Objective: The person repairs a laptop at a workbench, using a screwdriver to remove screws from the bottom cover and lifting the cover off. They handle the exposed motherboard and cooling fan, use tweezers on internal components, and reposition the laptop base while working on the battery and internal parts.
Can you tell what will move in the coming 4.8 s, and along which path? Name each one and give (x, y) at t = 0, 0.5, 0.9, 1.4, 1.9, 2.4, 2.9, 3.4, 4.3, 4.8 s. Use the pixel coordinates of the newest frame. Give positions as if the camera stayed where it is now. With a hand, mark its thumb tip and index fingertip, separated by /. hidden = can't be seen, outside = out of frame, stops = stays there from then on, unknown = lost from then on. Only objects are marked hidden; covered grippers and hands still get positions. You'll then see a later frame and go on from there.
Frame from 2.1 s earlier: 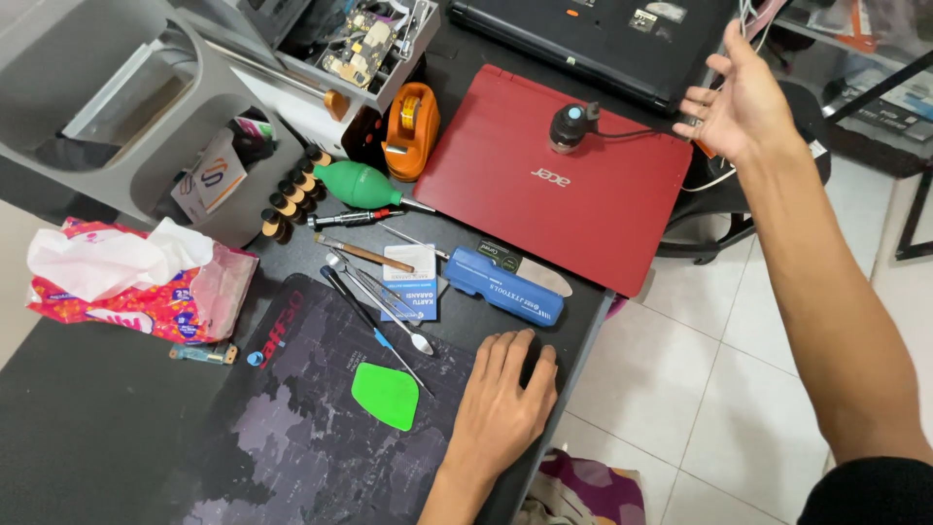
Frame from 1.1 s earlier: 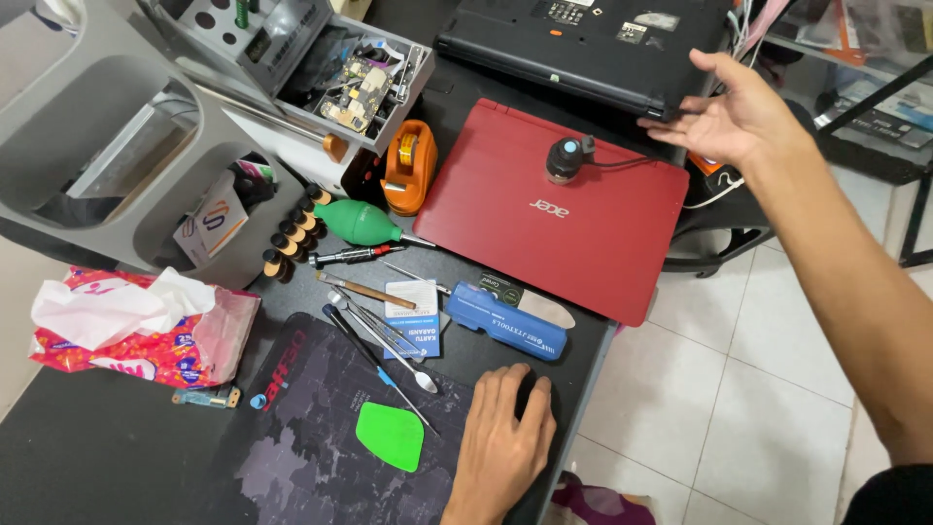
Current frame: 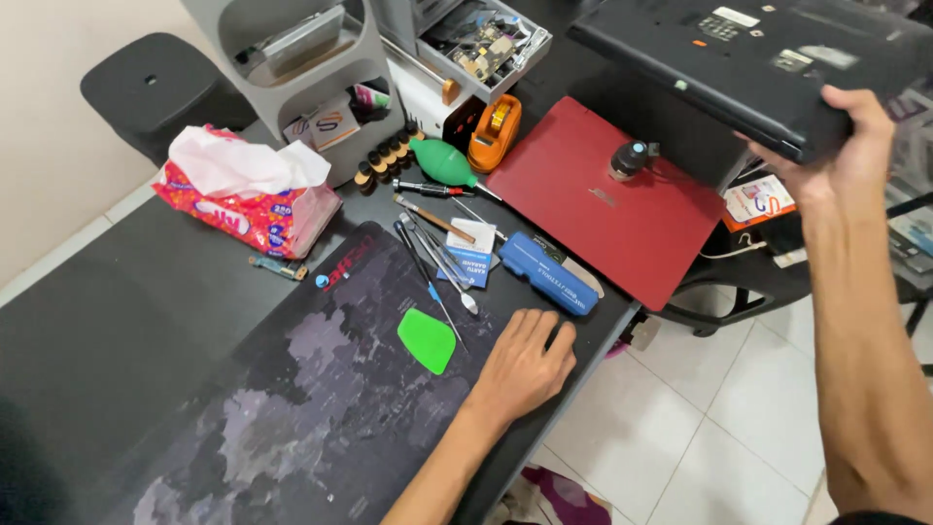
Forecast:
black laptop: (758, 61) (602, 220) (458, 365) outside outside outside outside stops
black and blue screwdriver: (427, 280) (427, 280) (427, 280) (427, 280) (427, 280) (427, 280) (427, 280) (388, 355) (306, 517) (354, 341)
left hand: (568, 349)/(567, 328) (524, 423)/(491, 399) outside outside outside outside outside outside outside outside

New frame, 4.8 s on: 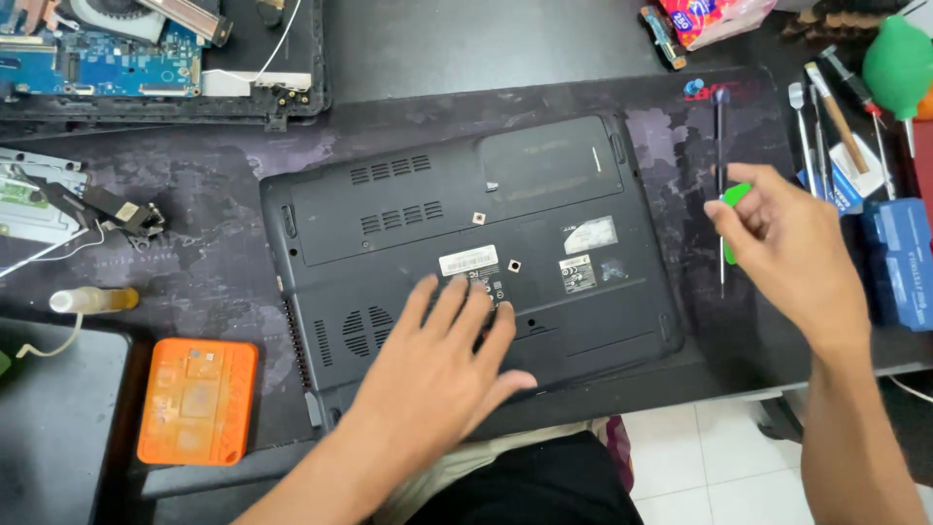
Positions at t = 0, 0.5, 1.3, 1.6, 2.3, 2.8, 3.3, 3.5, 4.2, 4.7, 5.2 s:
black and blue screwdriver: (720, 182) (712, 216) (712, 216) (712, 216) (712, 216) (712, 216) (712, 216) (712, 216) (712, 216) (712, 216) (697, 47)
laptop battery: (561, 357) (568, 355) (611, 320) (810, 201) (768, 205) hidden hidden hidden hidden (741, 219) (741, 219)
left hand: (528, 384)/(506, 318) (527, 421)/(513, 358) (626, 385)/(644, 357) (522, 248)/(525, 196) (457, 235)/(435, 187) outside unknown
right hand: (709, 208)/(729, 175) (584, 364)/(581, 305) (650, 421)/(647, 319) (755, 277)/(822, 242) (727, 253)/(787, 222) (2, 95)/outside outside outside outside (710, 158)/(726, 121) (740, 28)/outside

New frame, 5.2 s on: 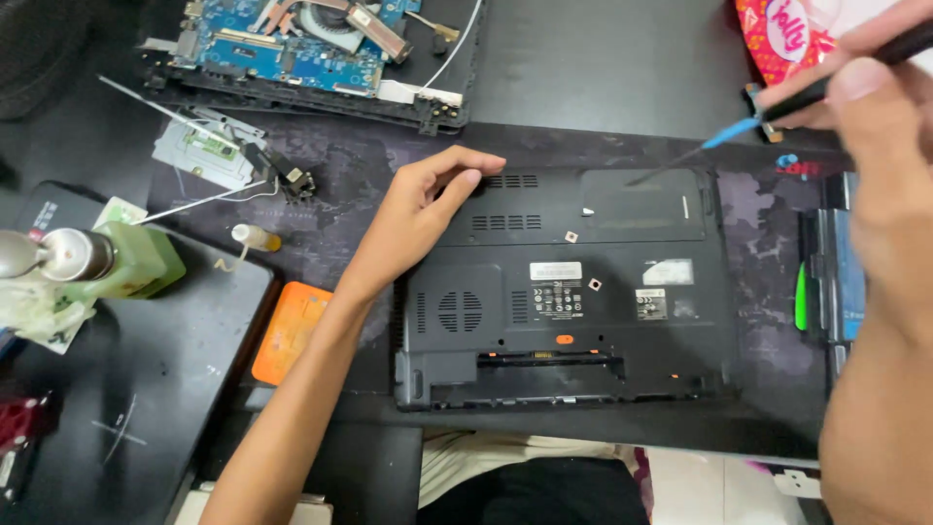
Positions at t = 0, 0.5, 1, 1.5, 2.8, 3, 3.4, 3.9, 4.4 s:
black and blue screwdriver: (780, 111) (489, 164) (455, 190) (437, 172) (481, 176) (499, 175) (468, 177) (489, 164) (490, 189)
left hand: (479, 176)/(499, 165) (452, 193)/(475, 171) (449, 205)/(485, 183) (480, 217)/(481, 196) (479, 241)/(480, 220) (491, 247)/(473, 228) (480, 245)/(470, 218) (464, 252)/(453, 234) (301, 317)/(303, 311)
right hand: (825, 106)/(839, 79) (517, 186)/(566, 121) (486, 237)/(520, 168) (509, 184)/(519, 143) (501, 202)/(482, 167) (490, 222)/(478, 204) (490, 211)/(475, 167) (522, 172)/(522, 139) (572, 150)/(559, 144)

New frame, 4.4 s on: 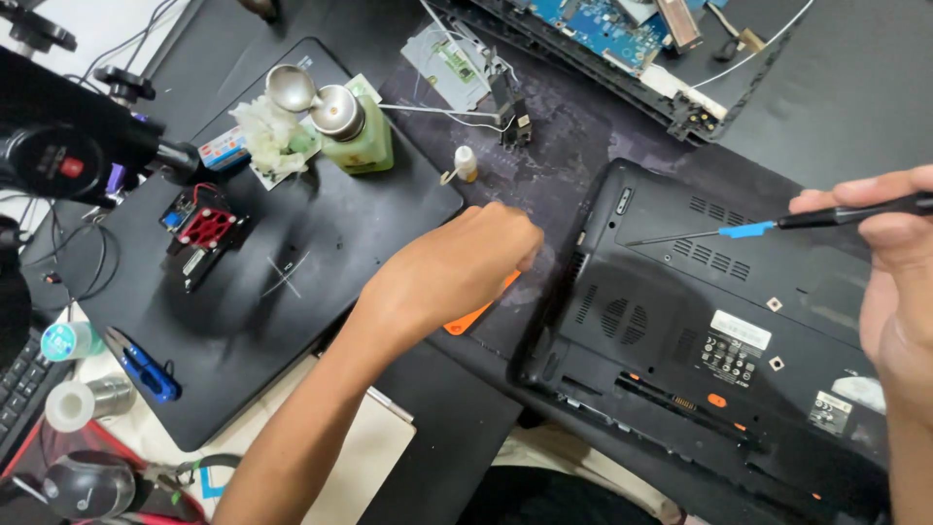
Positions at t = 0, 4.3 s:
left hand: (509, 260)/(513, 255) outside

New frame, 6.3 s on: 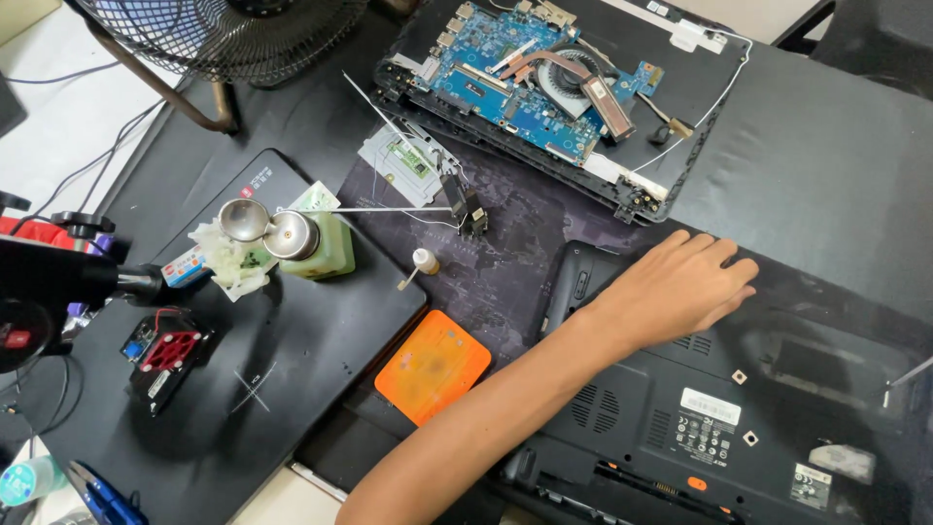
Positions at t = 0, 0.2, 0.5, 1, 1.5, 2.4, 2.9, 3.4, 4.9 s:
black and blue screwdriver: hidden hidden hidden outside outside outside (747, 289) (659, 173) (689, 213)
left hand: (748, 297)/(736, 280) (743, 296)/(735, 278) (744, 299)/(735, 282) (753, 305)/(727, 281) (768, 336)/(747, 305) (744, 347)/(719, 326) (641, 310)/(627, 290) (612, 301)/(607, 292) (620, 287)/(621, 279)

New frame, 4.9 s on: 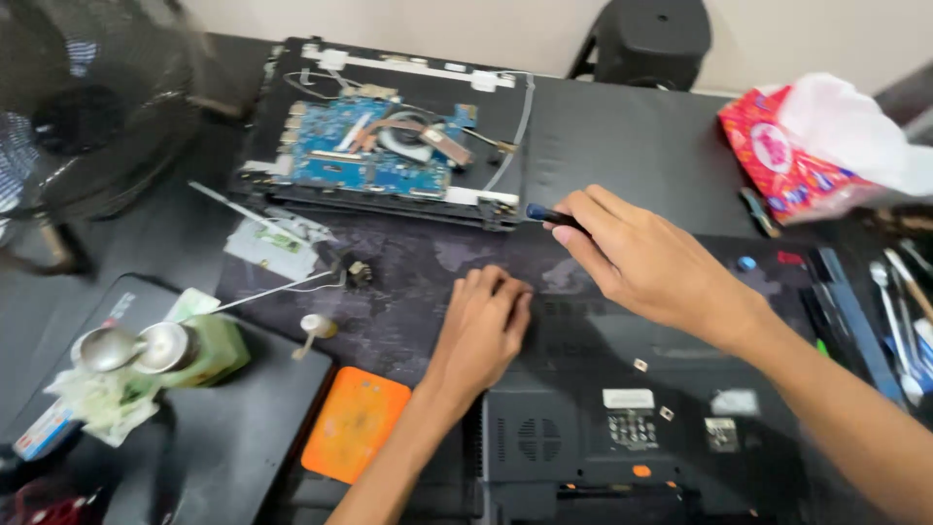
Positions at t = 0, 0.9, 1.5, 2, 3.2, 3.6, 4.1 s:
black and blue screwdriver: (561, 220) outside (930, 339) (917, 314) (907, 319) outside (907, 304)
left hand: (525, 299)/(523, 291) (804, 343)/(812, 331) (807, 359)/(808, 350) (791, 361)/(790, 350) (827, 369)/(812, 333) (814, 358)/(798, 341) (790, 356)/(782, 335)
right hand: (558, 236)/(562, 213) outside (908, 348)/outside outside (897, 349)/(890, 305) outside/(918, 299) (905, 324)/(885, 294)

